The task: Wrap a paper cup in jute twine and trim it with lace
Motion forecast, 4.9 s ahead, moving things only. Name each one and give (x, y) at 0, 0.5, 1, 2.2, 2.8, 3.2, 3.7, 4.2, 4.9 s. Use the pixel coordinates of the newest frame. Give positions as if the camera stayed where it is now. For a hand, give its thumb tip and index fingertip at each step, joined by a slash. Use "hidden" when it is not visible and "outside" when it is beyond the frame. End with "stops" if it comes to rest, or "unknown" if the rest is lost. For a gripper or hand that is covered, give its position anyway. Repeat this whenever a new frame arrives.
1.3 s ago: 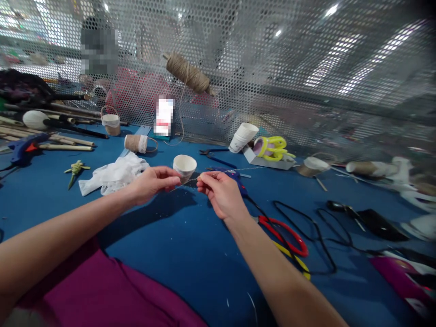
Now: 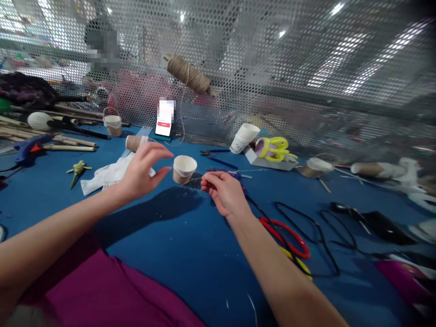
short piece of jute twine: (191, 181) (187, 183) (180, 189) (185, 183) (189, 185) (186, 182) (186, 180) (188, 181) (183, 187)
left hand: (173, 171)/(175, 163) (181, 183)/(183, 185) (173, 178)/(182, 171) (182, 181)/(180, 184) (179, 193)/(181, 192) (180, 183)/(179, 185) (182, 180)/(180, 184) (180, 183)/(180, 176) (182, 188)/(175, 193)
right hand: (203, 174)/(207, 174) (196, 175)/(202, 176) (201, 174)/(206, 174) (198, 174)/(203, 174) (198, 178)/(203, 177) (200, 175)/(205, 175) (200, 173)/(205, 173) (203, 172)/(208, 172) (186, 180)/(189, 183)

